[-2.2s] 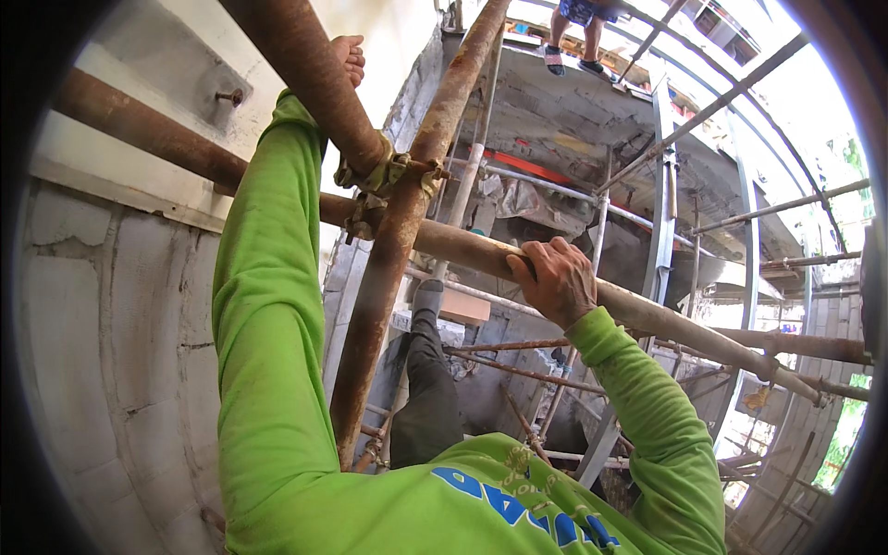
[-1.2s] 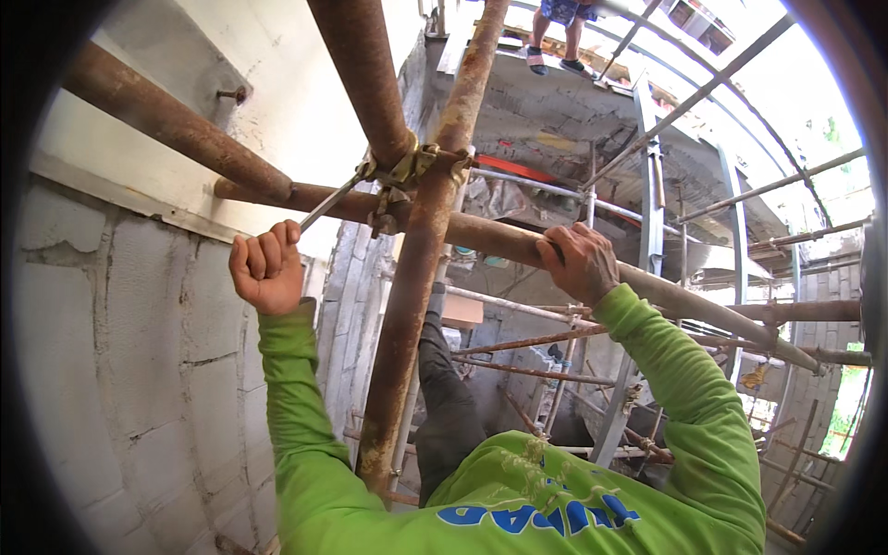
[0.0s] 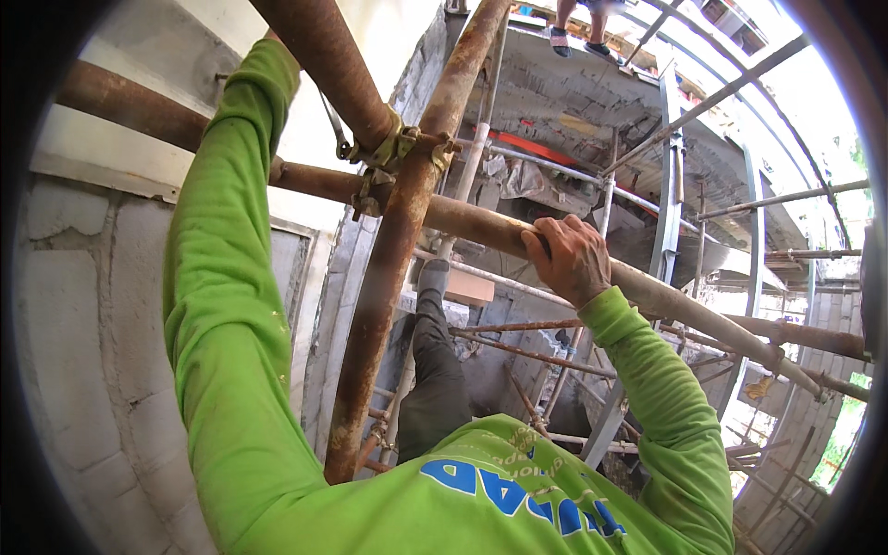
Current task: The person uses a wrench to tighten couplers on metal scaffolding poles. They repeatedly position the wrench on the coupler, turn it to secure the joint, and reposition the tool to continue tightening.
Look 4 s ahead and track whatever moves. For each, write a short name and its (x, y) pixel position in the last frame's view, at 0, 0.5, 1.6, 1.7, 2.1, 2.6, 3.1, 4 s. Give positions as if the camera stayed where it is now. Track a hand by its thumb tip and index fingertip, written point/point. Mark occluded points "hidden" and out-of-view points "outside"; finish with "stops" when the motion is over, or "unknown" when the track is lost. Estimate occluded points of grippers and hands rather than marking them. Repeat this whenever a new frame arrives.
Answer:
silver ring wrench: (330, 118) (336, 130) (324, 196) (319, 197) (268, 154) (310, 104) (340, 128) (350, 129)
left hand: (298, 1)/(308, 18) (321, 2)/(310, 19) (231, 256)/(267, 278) (224, 257)/(263, 275) (169, 148)/(194, 173) (277, 3)/(283, 14) (310, 11)/(328, 17) outside/(342, 11)

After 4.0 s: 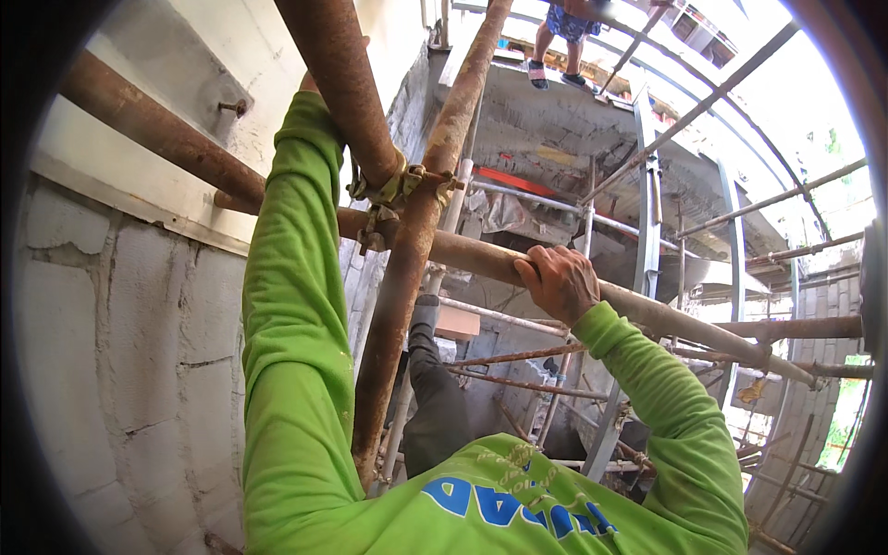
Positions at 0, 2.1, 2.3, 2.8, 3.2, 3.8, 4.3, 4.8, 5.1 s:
silver ring wrench: (352, 166) (288, 169) (308, 144) (330, 145) (332, 148) (323, 221) (300, 210) (298, 144) (327, 144)
left hand: (352, 36)/(347, 49) (227, 83)/(227, 131) (264, 42)/(258, 78) (309, 54)/(317, 47) (299, 41)/(306, 63) (233, 281)/(262, 294) (201, 223)/(223, 255) (264, 53)/(256, 82) (296, 44)/(312, 52)

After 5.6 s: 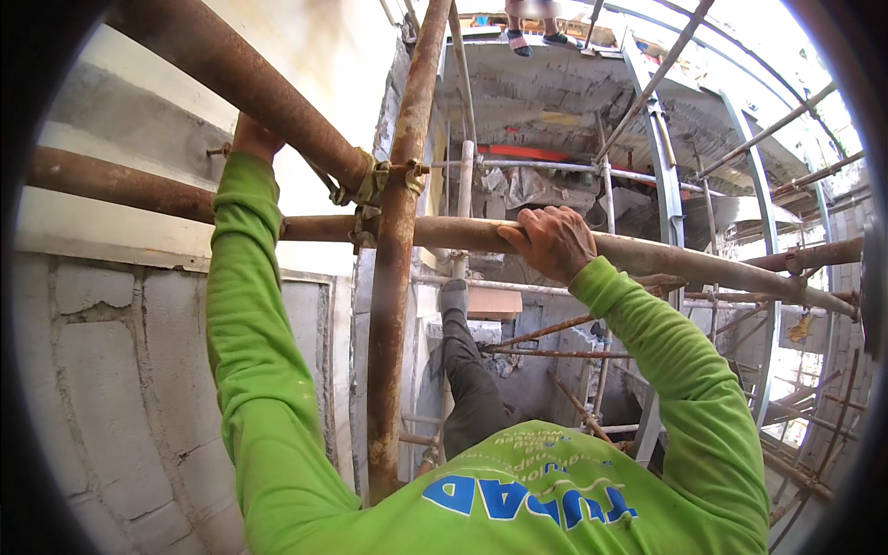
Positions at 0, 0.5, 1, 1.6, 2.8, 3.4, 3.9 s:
silver ring wrench: (316, 172) (321, 168) (310, 170) (309, 239) (321, 180) (308, 166) (308, 161)
left hand: (279, 98)/(276, 84) (293, 88)/(292, 79) (264, 89)/(266, 111) (249, 294)/(277, 313) (273, 74)/(277, 84) (279, 94)/(278, 94) (258, 88)/(273, 82)
right hand: (505, 230)/(531, 232) (506, 229)/(532, 231) (522, 220)/(544, 224) (520, 226)/(539, 226) (503, 229)/(530, 232) stops

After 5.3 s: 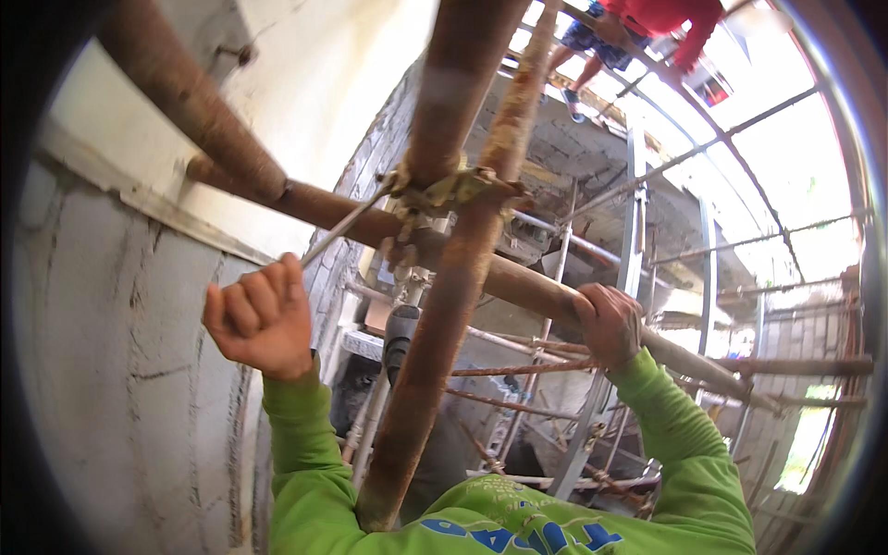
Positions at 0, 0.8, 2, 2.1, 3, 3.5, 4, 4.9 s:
silver ring wrench: (340, 228) (210, 209) hidden hidden outside outside outside (597, 427)
left hand: (204, 282)/(242, 328) (81, 228)/(122, 279) (645, 352)/(665, 323) (633, 337)/(650, 311) (675, 365)/(688, 341) (673, 372)/(685, 348) (674, 376)/(686, 352) (654, 386)/(645, 354)
right hand: (575, 297)/(584, 297) (551, 284)/(553, 282) (618, 485)/(607, 478) (615, 489)/(608, 480) outside outside outside (592, 428)/(589, 433)

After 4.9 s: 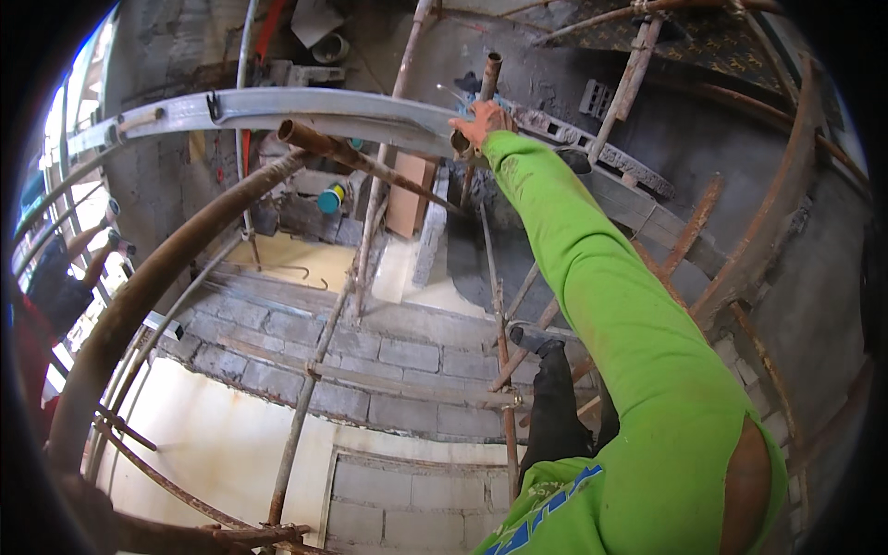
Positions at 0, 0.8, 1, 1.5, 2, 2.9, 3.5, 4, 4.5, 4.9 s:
silver ring wrench: (458, 99) (507, 97) (529, 154) (402, 534) outside outside outside outside outside outside
brass-coloured scaffold coupler: (465, 140) (501, 134) (524, 205) (476, 518) outside outside outside outside outside outside
left hand: (241, 533)/(226, 515) (214, 518)/(200, 518) (219, 496)/(197, 496) (199, 487)/(182, 478) (524, 532)/(529, 541) (564, 522)/(569, 528) (561, 529)/(568, 536) (561, 524)/(568, 530) outside outside
right hand: (450, 125)/(472, 111) (507, 131)/(508, 111) (521, 198)/(513, 176) (474, 540)/(425, 503) outside outside outside outside outside outside

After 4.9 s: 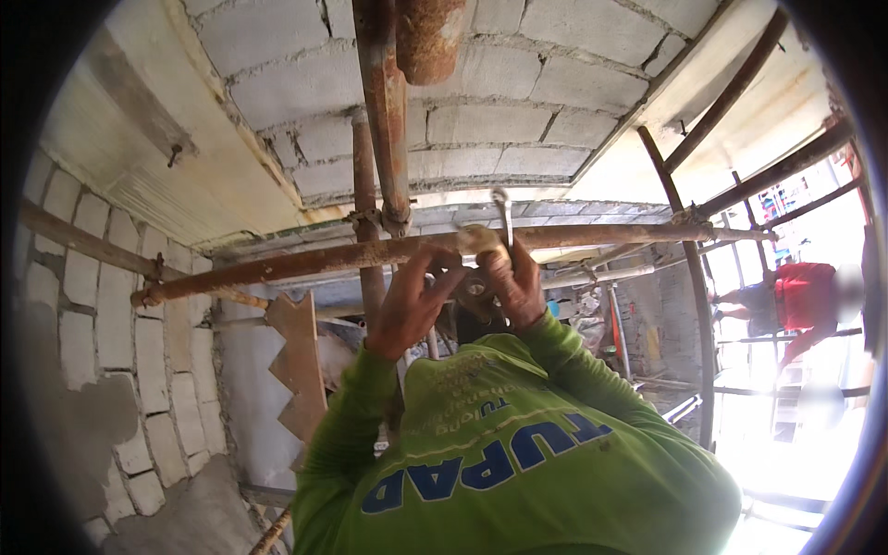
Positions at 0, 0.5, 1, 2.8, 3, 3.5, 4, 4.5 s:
silver ring wrench: (505, 222) (524, 192) (518, 197) (567, 190) (577, 186) (587, 185) (569, 184) (566, 173)
brass-coloured scaffold coupler: (476, 264) (497, 262) (491, 259) (523, 254) (527, 251) (537, 250) (519, 243) (513, 238)
left hand: (462, 274)/(457, 249) (438, 284)/(437, 292) (438, 288)/(451, 277) (443, 264)/(468, 262) (445, 261)/(469, 265) (453, 262)/(472, 279) (446, 259)/(470, 270) (489, 297)/(496, 275)
right hand: (493, 255)/(485, 229) (521, 221)/(503, 214) (499, 232)/(502, 228) (575, 209)/(532, 222) (583, 207)/(540, 202) (587, 209)/(557, 190) (566, 207)/(533, 219) (559, 202)/(529, 213)

